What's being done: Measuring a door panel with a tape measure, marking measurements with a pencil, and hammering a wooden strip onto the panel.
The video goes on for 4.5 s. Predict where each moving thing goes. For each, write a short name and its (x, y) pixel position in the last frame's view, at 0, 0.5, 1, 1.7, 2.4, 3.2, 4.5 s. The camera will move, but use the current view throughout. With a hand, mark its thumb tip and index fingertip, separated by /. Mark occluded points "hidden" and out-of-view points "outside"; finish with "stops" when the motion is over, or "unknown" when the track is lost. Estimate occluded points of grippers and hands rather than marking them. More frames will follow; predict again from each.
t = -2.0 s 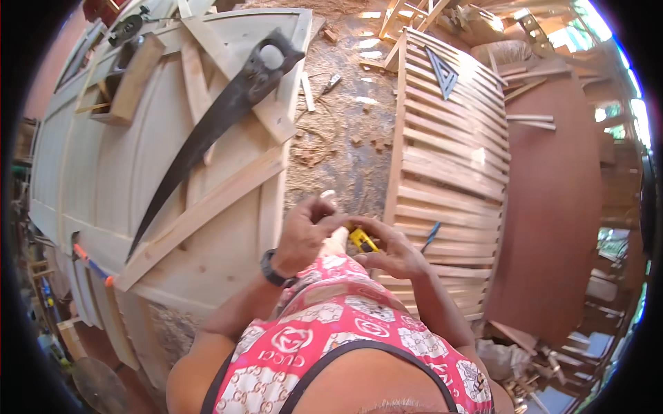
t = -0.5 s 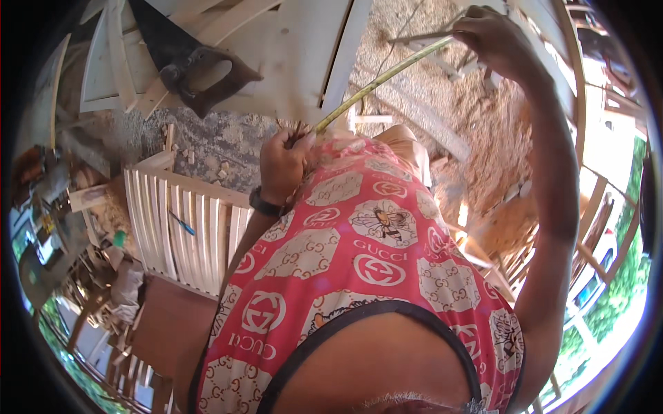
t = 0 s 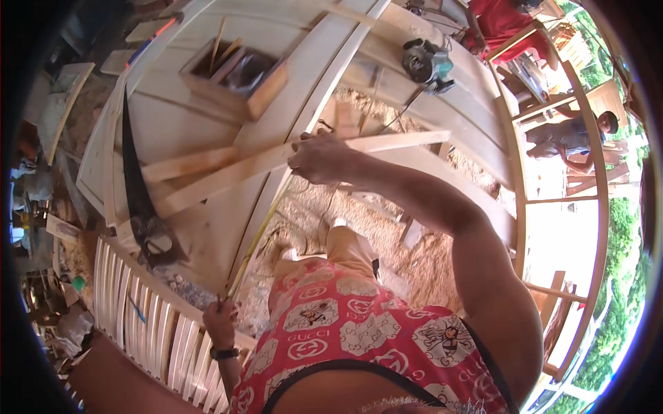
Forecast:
yellow tape measure: (297, 157) (376, 45) (391, 16) (378, 19) stops
pencil: (219, 302) (215, 260) (305, 73) (344, 17) (341, 24) (363, 12) (373, 17)
left hand: (230, 301)/(230, 305) (223, 265)/(222, 269) (311, 74)/(303, 76) (353, 15)/(349, 17) (327, 15)/(331, 14) (363, 4)/(359, 13) (372, 15)/(367, 16)
right hand: (300, 168)/(303, 168) (371, 51)/(368, 53) (385, 19)/(384, 19) (372, 19)/(373, 19) stops

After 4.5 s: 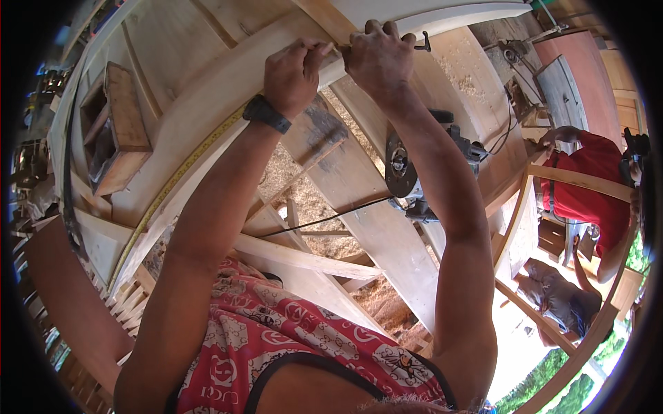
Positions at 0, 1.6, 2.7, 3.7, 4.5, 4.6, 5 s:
yellow tape measure: (350, 52) (179, 124) (184, 122) stops
pencil: (334, 50) (89, 221) (82, 214) (84, 127) (69, 139) (68, 140) (61, 145)
wooden compartment box: (112, 128) (112, 128) (112, 128) (98, 128) (99, 138) (108, 125) (90, 124)
left hand: (329, 45)/(324, 44) (92, 225)/(89, 218) (88, 214)/(83, 206) (86, 135)/(80, 133) (80, 140)/(78, 133) (88, 131)/(84, 124) (60, 137)/(71, 128)
right hand: (345, 47)/(361, 42) (163, 128)/(179, 121) (108, 237)/(108, 215) (105, 174)/(108, 125) (130, 207)/(128, 187) (134, 205)/(135, 184) (131, 219)/(130, 196)

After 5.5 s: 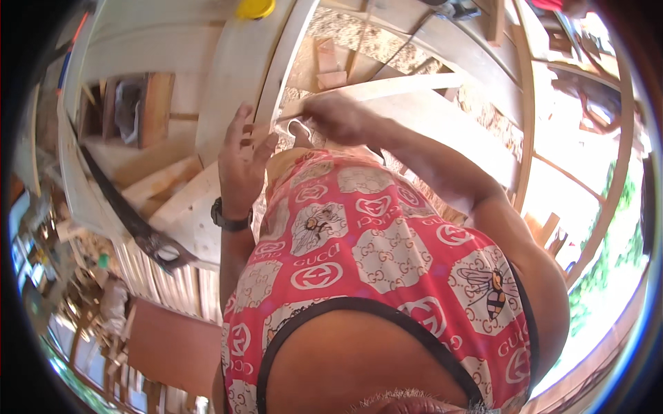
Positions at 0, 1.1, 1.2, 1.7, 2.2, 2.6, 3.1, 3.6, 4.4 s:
pencil: (276, 121) (174, 133) (174, 133) (178, 140) (169, 139) (182, 138) (302, 114) (366, 82) hidden
hand saw: (126, 212) (126, 212) (126, 212) (119, 218) (117, 229) (130, 257) (121, 222) (124, 224) (132, 227)
short wooden plank: (161, 181) (161, 181) (161, 181) (156, 177) (137, 180) (138, 178) (238, 162) (290, 117) (433, 75)
left hand: (272, 137)/(252, 108) (237, 256)/(221, 266) (230, 256)/(215, 267) (159, 264)/(168, 256) (176, 276)/(181, 268) (188, 282)/(193, 273) (155, 236)/(159, 226) (268, 280)/(265, 278) (298, 267)/(299, 265)
right hand: (316, 119)/(303, 115) (189, 155)/(179, 142) (187, 157)/(178, 144) (193, 144)/(193, 135) (174, 148)/(177, 144) (201, 146)/(203, 145) (318, 136)/(309, 132) (360, 103)/(350, 96) (447, 59)/(438, 52)

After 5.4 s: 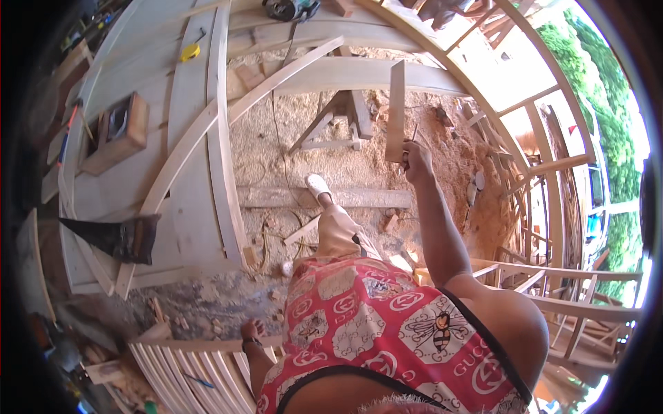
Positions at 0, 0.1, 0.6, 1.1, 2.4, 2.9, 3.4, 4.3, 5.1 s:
pencil: (413, 135) (410, 135) (394, 103) (382, 73) (287, 45) (260, 54) (279, 56) (235, 47) (229, 77)
short wooden plank: (396, 112) (390, 112) (376, 85) (370, 63) hidden hidden hidden hidden hidden
small wooden block: hidden hidden hidden hidden (189, 232) (220, 222) (224, 223) (228, 210) (200, 106)
left hand: (252, 315)/(256, 317) (254, 312)/(257, 313) (263, 303)/(265, 305) (295, 263)/(289, 266) (195, 225)/(193, 222) (224, 230)/(217, 229) (229, 235)/(220, 226) (242, 208)/(225, 230) (153, 290)/(152, 290)
right hand: (404, 145)/(400, 140) (400, 143)/(396, 139) (386, 111)/(384, 109) (380, 80)/(377, 79) (291, 53)/(292, 52) (268, 58)/(265, 58) (284, 61)/(283, 61) (243, 52)/(240, 53) (228, 79)/(224, 78)

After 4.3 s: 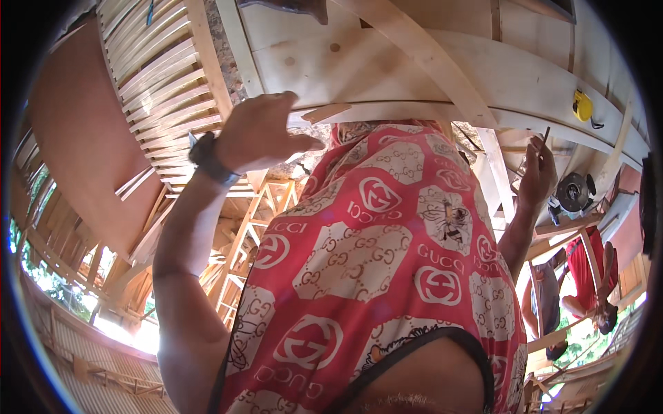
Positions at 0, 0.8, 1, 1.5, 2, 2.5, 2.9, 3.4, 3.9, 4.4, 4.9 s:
pencil: (544, 140) (512, 113) (519, 113) (525, 169) (561, 193) (556, 180) (581, 173) (617, 145) (614, 152) (615, 144) (612, 151)
small wooden block: (325, 112) (484, 88) (515, 88) (571, 95) (608, 123) (617, 132) (615, 129) (615, 128) (612, 135) (609, 132) (611, 122)
left hand: (323, 142)/(301, 102) (183, 64)/(184, 54) (413, 50)/(409, 44) (562, 98)/(560, 87) (602, 122)/(603, 113) (613, 127)/(610, 120) (609, 126)/(606, 116) (607, 128)/(606, 119) (607, 133)/(604, 126) (602, 126)/(601, 121) (612, 126)/(604, 109)
right hand: (531, 146)/(534, 138) (510, 113)/(514, 104) (514, 134)/(519, 126) (517, 176)/(520, 172) (556, 197)/(557, 193) (553, 182)/(555, 179) (581, 174)/(579, 170) (614, 143)/(608, 143) (612, 145)/(608, 143) (611, 139)/(609, 141) (611, 146)/(606, 145)

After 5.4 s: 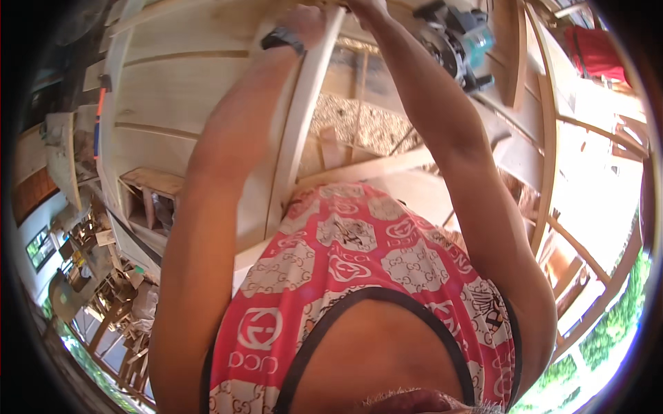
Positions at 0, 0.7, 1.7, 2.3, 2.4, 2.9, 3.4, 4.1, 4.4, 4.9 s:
pencil: (368, 37) (366, 106) (444, 40) (408, 68) (416, 76) (477, 150) (507, 130) (482, 199) (461, 223) (459, 241)
small wooden block: (274, 45) (226, 100) hidden hidden hidden (233, 94) (233, 94) hidden hidden hidden
long narrow wooden strip: (176, 5) hidden hidden outside stops
thin wooden stick: (359, 103) (358, 119) (417, 52) (390, 74) (392, 77) (400, 98) hidden hidden hidden hidden
long wooden plank with angled end: (368, 170) (368, 170) (385, 112) (401, 111) (404, 113) (417, 104) (439, 125) (457, 220) (459, 244) (470, 266)
left hand: (324, 15)/(310, 14) (213, 85)/(197, 94) (339, 152)/(317, 142) (334, 146)/(325, 129) (336, 142)/(328, 123) (332, 133)/(329, 123) (336, 151)/(328, 153) (394, 171)/(389, 174) (427, 203)/(414, 207) (439, 223)/(424, 225)
right hand: (339, 3)/(341, 2) (356, 120)/(365, 122) (421, 44)/(420, 45) (396, 74)/(388, 74) (399, 86)/(395, 85) (464, 146)/(461, 142) (503, 124)/(499, 107) (458, 203)/(462, 187) (446, 225)/(454, 214) (450, 246)/(455, 240)

